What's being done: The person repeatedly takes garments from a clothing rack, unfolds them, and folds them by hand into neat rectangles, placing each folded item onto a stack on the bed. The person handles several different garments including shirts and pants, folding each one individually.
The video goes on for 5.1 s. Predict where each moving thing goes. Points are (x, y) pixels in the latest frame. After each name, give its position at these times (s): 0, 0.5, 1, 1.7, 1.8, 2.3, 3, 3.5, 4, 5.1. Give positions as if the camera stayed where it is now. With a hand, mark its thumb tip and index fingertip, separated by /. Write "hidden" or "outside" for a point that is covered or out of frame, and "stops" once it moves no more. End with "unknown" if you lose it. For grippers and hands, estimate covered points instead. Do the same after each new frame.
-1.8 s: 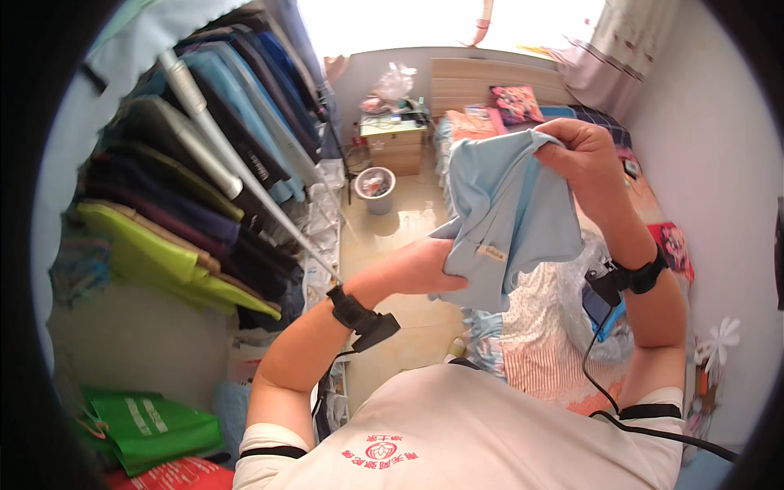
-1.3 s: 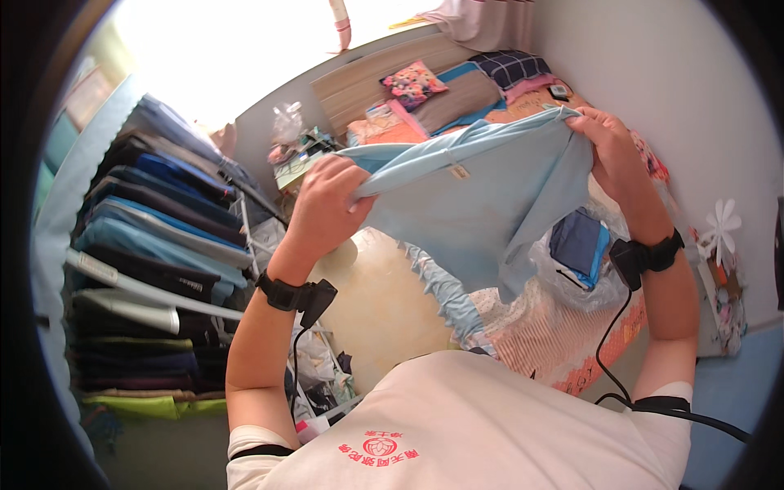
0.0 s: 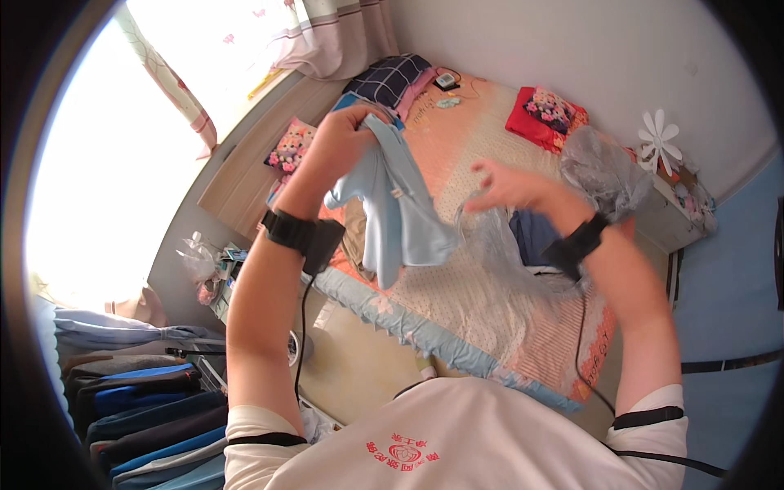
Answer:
light blue T-shirt: (392, 202) (375, 192) (393, 222) (421, 203) (415, 192) (432, 256) (449, 309) (443, 282) (443, 286) (542, 249)
left hand: (380, 128)/(387, 125) (354, 114)/(354, 108) (350, 143)/(349, 131) (333, 151)/(338, 136) (328, 127)/(330, 114) (384, 318)/(383, 313) (433, 387)/(444, 385) (401, 280)/(383, 272) (414, 326)/(408, 327) (525, 235)/(517, 234)
right hand: (467, 209)/(474, 173) (392, 246)/(404, 232) (431, 248)/(440, 220) (487, 133)/(484, 128) (483, 111)/(479, 106) (517, 290)/(518, 288) (499, 367)/(494, 367) (488, 285)/(498, 273) (487, 320)/(490, 318) (577, 233)/(571, 229)

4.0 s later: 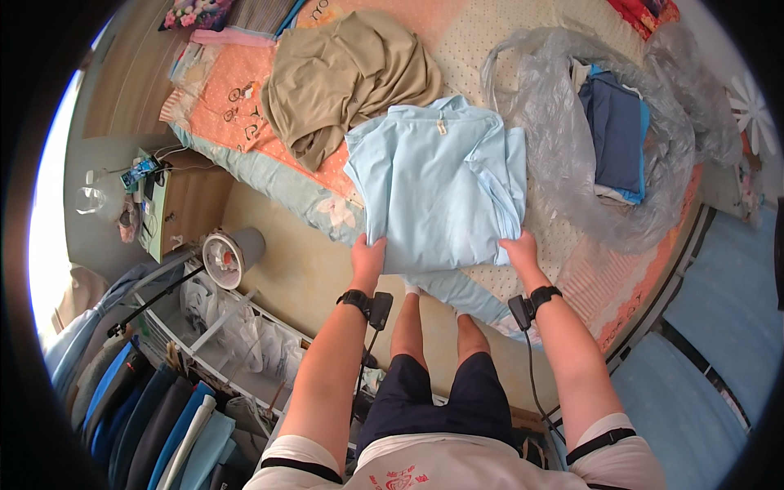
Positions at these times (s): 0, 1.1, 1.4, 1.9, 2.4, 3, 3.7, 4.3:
light blue T-shirt: (439, 190) (711, 288) (722, 179) (628, 143) (620, 136) (620, 136) hidden hidden
left hand: (386, 241)/(377, 237) (706, 237)/(678, 205) (688, 179)/(674, 152) (549, 210)/(541, 186) (527, 277)/(516, 262) (372, 436)/(365, 429) outside outside
right hand: (501, 241)/(504, 235) (732, 236)/(724, 217) (736, 210)/(732, 185) (625, 207)/(631, 200) (634, 247)/(634, 246) (512, 297)/(501, 281) outside outside

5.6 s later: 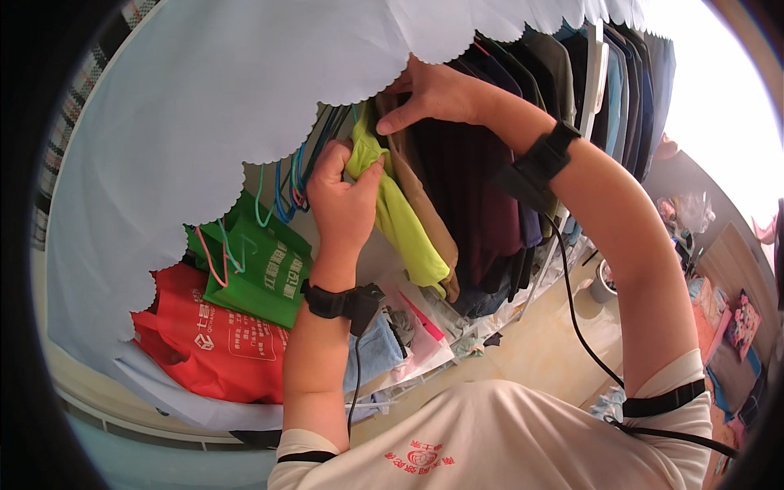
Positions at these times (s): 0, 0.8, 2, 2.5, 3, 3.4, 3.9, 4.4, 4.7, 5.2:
lime green T-shirt: (398, 214) (398, 217) (399, 252) (516, 369) (670, 402) (723, 414) (700, 427) (686, 470) (692, 479) (693, 486)
brown shirt: (424, 206) (426, 190) (465, 304) (604, 342) (737, 372) (739, 422) stops
left hand: (380, 160)/(360, 165) (368, 159)/(356, 171) (381, 182)/(362, 215) (541, 349)/(529, 345) (693, 379)/(690, 369) (726, 417)/(731, 405) (727, 404)/(736, 402) (719, 411)/(724, 418) unknown
right hand: (378, 128)/(394, 105) (431, 148)/(442, 132) (487, 240)/(483, 232) (660, 310)/(665, 316) unknown

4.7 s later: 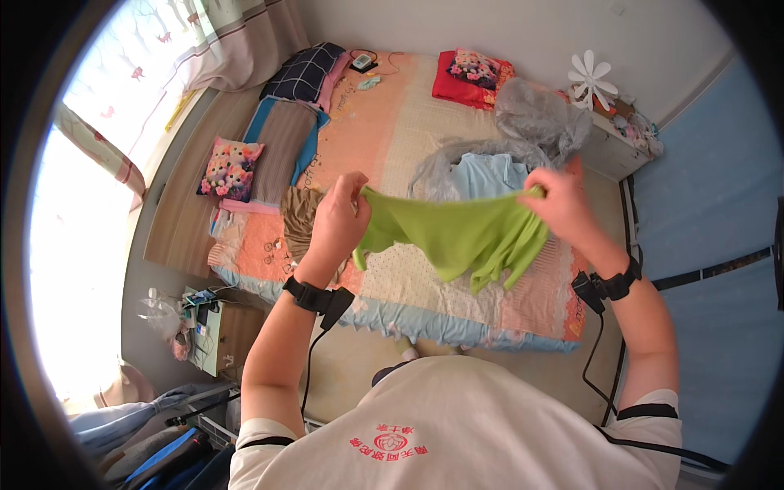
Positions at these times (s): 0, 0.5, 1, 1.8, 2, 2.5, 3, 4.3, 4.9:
lime green T-shirt: (451, 233) (470, 230) (480, 241) (483, 272) (473, 275) (481, 265) (480, 275) (429, 266) (477, 301)
left hand: (361, 199)/(360, 181) (387, 215)/(380, 186) (388, 205)/(401, 207) (392, 253)/(397, 243) (378, 262)/(391, 258) (366, 255)/(373, 243) (355, 275)/(366, 258) (382, 265)/(391, 260) (380, 365)/(388, 357)
right hand: (523, 201)/(529, 190) (562, 192)/(565, 183) (572, 199)/(557, 196) (566, 242)/(558, 240) (567, 230)/(558, 228) (575, 216)/(569, 212) (576, 237)/(577, 228) (481, 236)/(472, 235) (571, 268)/(564, 271)

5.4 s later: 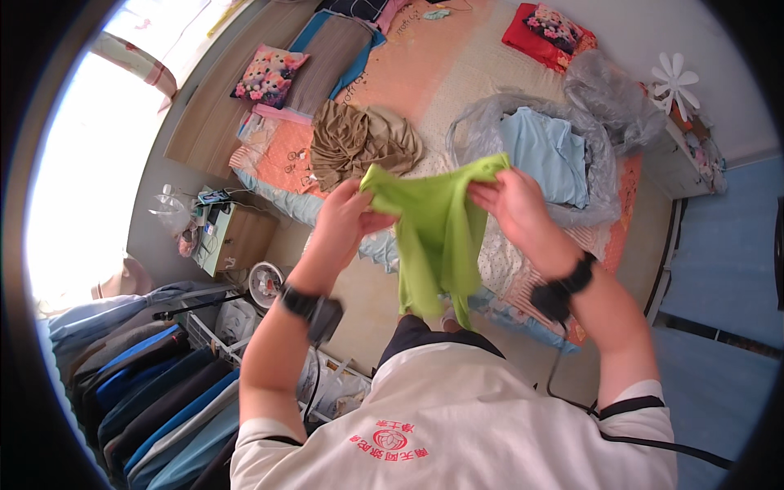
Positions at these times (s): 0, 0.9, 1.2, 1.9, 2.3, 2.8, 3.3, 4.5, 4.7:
lime green T-shirt: (439, 233) (433, 195) (434, 206) (436, 209) (424, 203) (439, 205) (440, 204) (435, 253) (438, 259)
left hand: (369, 195)/(379, 188) (400, 131)/(403, 132) (395, 175)/(396, 176) (414, 281)/(408, 280) (406, 285)/(397, 273) (438, 287)/(433, 282) (421, 167)/(413, 162) (417, 278)/(416, 278) (409, 279)/(413, 279)
right hand: (497, 175)/(482, 167) (455, 130)/(448, 129) (454, 152)/(453, 151) (413, 171)/(422, 167) (392, 139)/(400, 141) (445, 151)/(451, 145) (450, 154)/(455, 145) (456, 279)/(459, 278) (459, 287)/(456, 284)

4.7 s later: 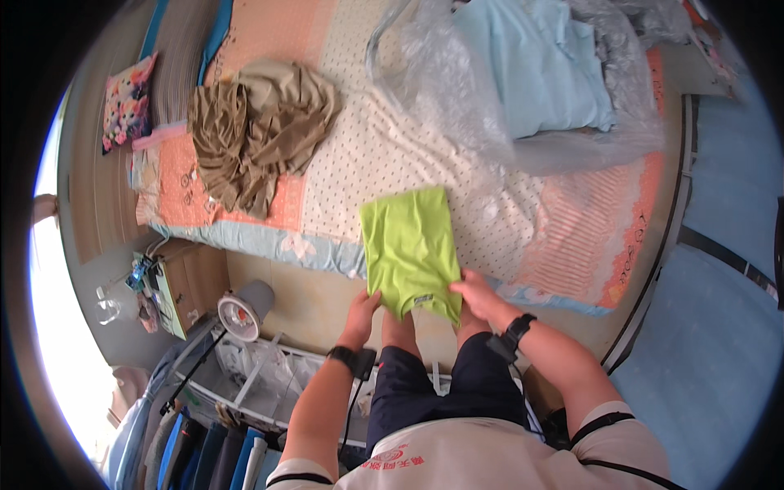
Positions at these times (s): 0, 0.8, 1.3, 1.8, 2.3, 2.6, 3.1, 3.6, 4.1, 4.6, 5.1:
lime green T-shirt: (410, 251) (576, 74) (553, 46) (553, 46) (553, 46) (553, 46) (553, 46) (553, 46) hidden hidden hidden
left hand: (379, 293)/(385, 286) (570, 116)/(544, 71) (397, 224)/(391, 210) (277, 208)/(270, 196) (268, 198)/(260, 176) (282, 257)/(275, 237) (297, 297)/(293, 284) (304, 376)/(305, 371) (393, 403)/(395, 400) (323, 398)/(329, 393) (166, 433)/(154, 426)
right hand: (450, 286)/(445, 278) (657, 115)/(649, 93) (566, 236)/(567, 235) (530, 304)/(530, 305) (510, 68)/(514, 64) (502, 53)/(506, 51) (439, 108)/(446, 107) (207, 331)/(209, 327) (231, 326)/(231, 321) (237, 317)/(238, 318) (209, 302)/(212, 299)

